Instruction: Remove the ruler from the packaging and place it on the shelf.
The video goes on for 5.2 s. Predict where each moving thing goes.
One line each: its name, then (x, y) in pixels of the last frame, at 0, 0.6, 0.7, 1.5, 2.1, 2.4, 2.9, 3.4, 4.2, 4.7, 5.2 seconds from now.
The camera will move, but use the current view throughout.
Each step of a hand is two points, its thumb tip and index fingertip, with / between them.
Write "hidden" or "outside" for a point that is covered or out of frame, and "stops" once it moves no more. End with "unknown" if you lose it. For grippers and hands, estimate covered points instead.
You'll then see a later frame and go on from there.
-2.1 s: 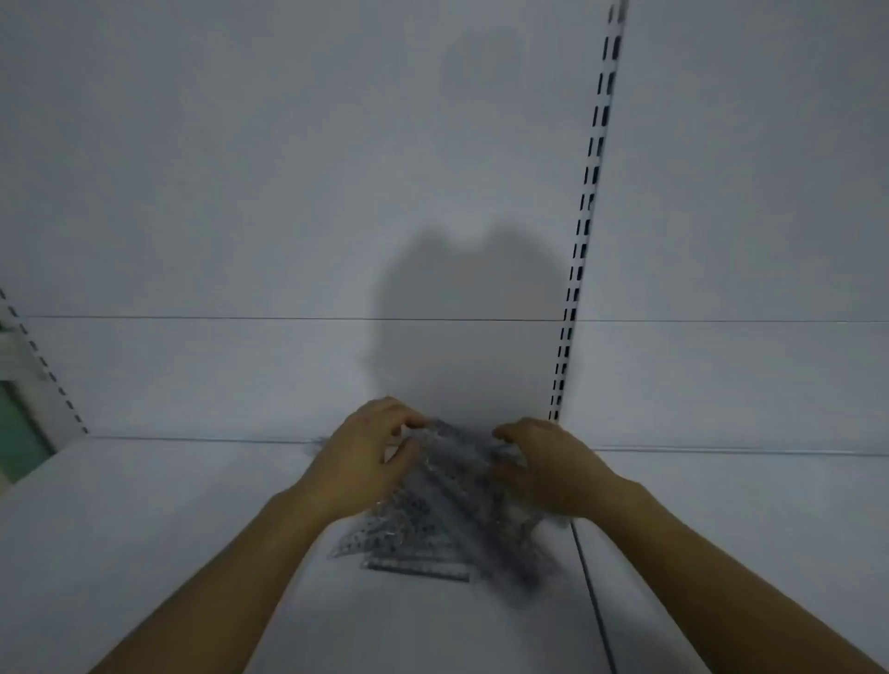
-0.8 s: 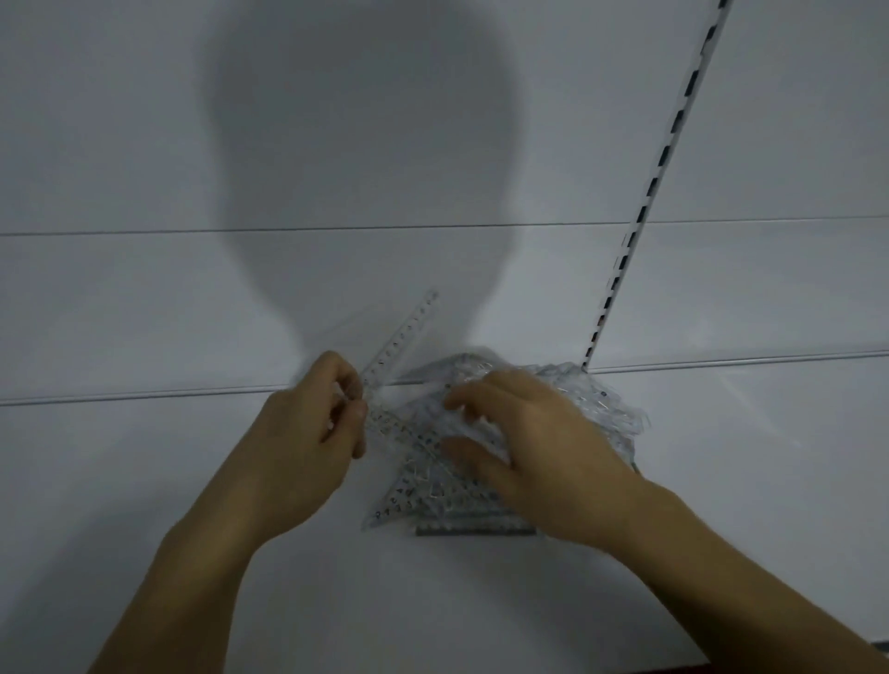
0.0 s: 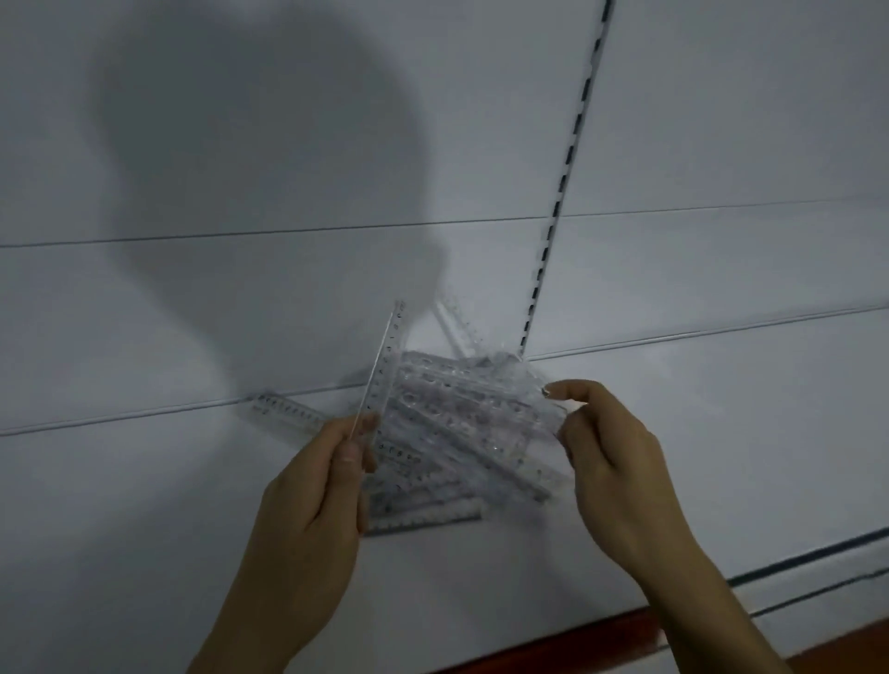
clear straight ruler with black numbers: (379, 375) outside outside outside outside outside outside outside stops
clear stencil ruler: (535, 382) outside outside outside outside outside outside outside stops
left hand: (357, 434)/(389, 421) outside outside outside outside outside outside outside outside unknown
right hand: (577, 415)/(544, 404) outside outside outside outside outside outside outside outside outside (623, 624)/(555, 542)

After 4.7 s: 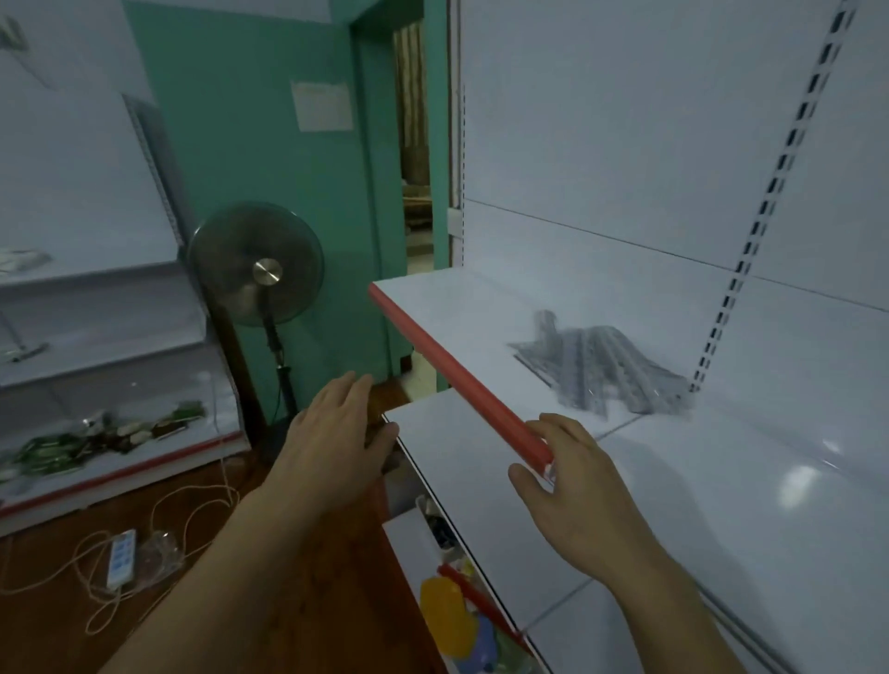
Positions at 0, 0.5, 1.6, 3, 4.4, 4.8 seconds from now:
clear straight ruler with black numbers: hidden (536, 312) (516, 297) (797, 446) hidden hidden
clear stencil ruler: hidden hidden (591, 350) outside hidden hidden
left hand: (399, 419)/(370, 366) (456, 351)/(452, 331) (537, 326)/(544, 288) (752, 519)/(763, 488) unknown
right hand: (510, 459)/(527, 419) (524, 397)/(540, 370) (581, 368)/(595, 351) outside unknown

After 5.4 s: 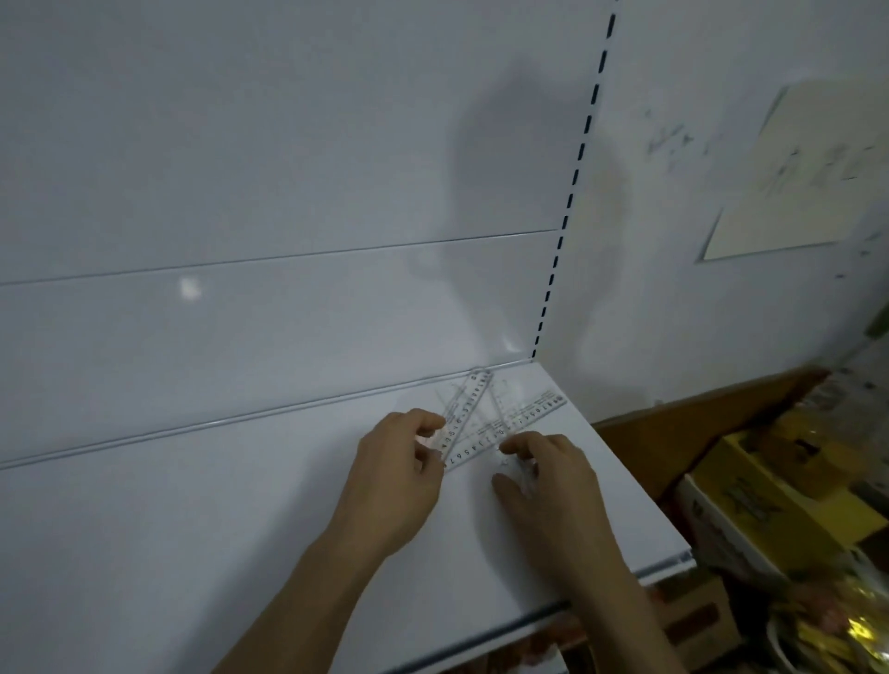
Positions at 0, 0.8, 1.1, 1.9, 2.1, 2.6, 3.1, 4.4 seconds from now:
left hand: (432, 448)/(445, 421) outside unknown
right hand: (495, 475)/(498, 448) outside unknown

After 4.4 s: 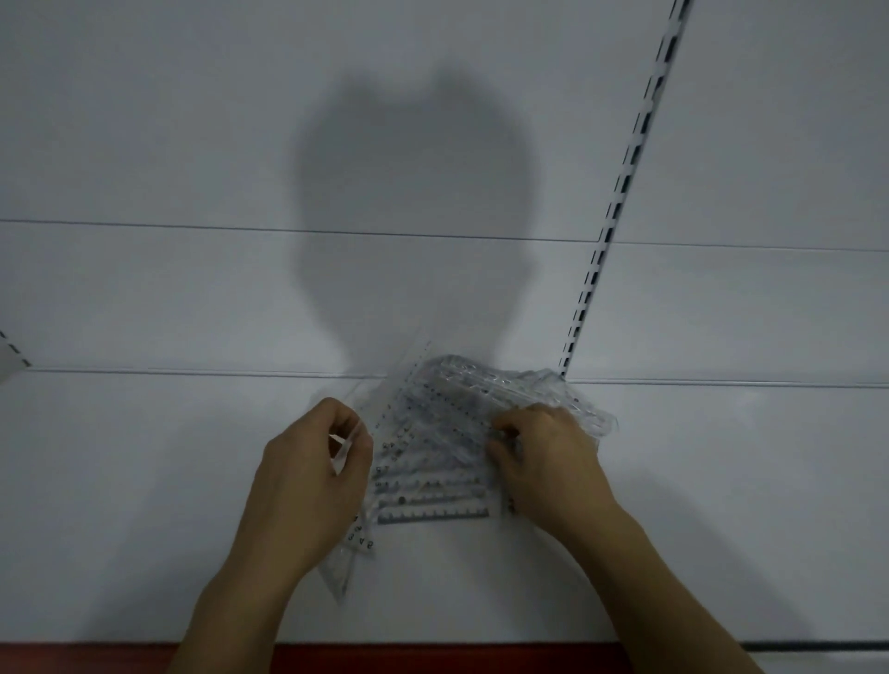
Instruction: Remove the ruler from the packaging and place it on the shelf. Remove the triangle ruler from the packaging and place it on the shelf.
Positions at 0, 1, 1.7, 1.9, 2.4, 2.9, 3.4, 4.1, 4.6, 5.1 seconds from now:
clear straight ruler with faint markings: (385, 396) outside outside outside outside outside outside hidden hidden hidden
clear straight ruler with black numbers: (479, 424) outside outside outside outside outside outside outside hidden hidden
left hand: (366, 427)/(364, 441) outside outside outside outside outside outside outside outside outside
right hand: (493, 434)/(491, 434) outside outside outside outside outside outside outside outside outside

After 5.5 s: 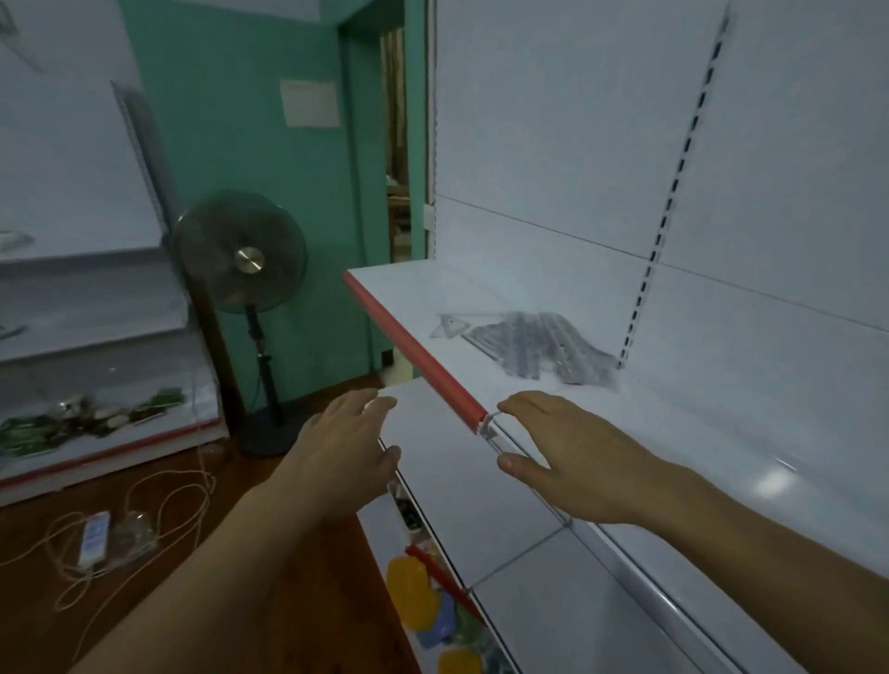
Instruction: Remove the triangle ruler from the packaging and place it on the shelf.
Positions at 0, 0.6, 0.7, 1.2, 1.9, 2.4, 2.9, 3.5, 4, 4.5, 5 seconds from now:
clear thin straight ruler: hidden hidden hidden hidden (493, 307) (485, 272) (541, 298) outside hidden hidden outside
clear triangle ruler with black numbers: (451, 327) (451, 327) (451, 327) (452, 323) (493, 304) (490, 308) (558, 381) outside hidden outside outside
left hand: (399, 444)/(395, 393) (418, 326)/(420, 304) (425, 319)/(428, 300) (451, 307)/(460, 297) (472, 316)/(485, 304) (470, 283)/(478, 284) (513, 305)/(535, 321) outside unknown
right hand: (498, 450)/(495, 399) (471, 341)/(475, 324) (464, 337)/(470, 324) (444, 331)/(462, 321) (501, 306)/(500, 305) (507, 307)/(503, 305) (584, 400)/(590, 386) unknown

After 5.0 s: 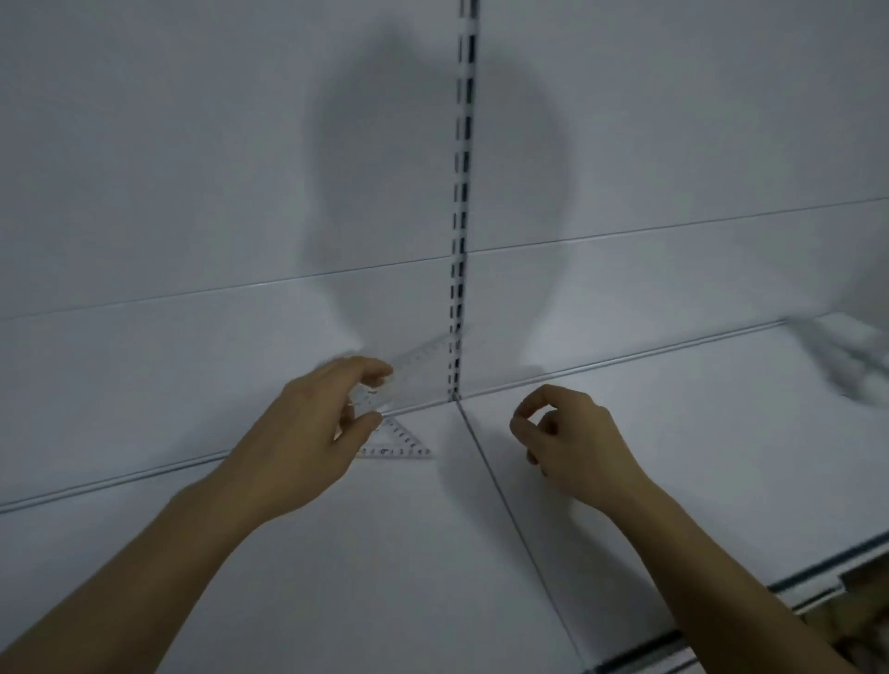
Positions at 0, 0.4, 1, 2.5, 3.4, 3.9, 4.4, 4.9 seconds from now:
clear thin straight ruler: (410, 361) (745, 341) (841, 358) hidden hidden hidden hidden hidden
left hand: (377, 418)/(394, 373) (697, 381)/(723, 357) (812, 358)/(798, 327) unknown
right hand: (513, 414)/(517, 419) (864, 445)/(874, 408) outside unknown

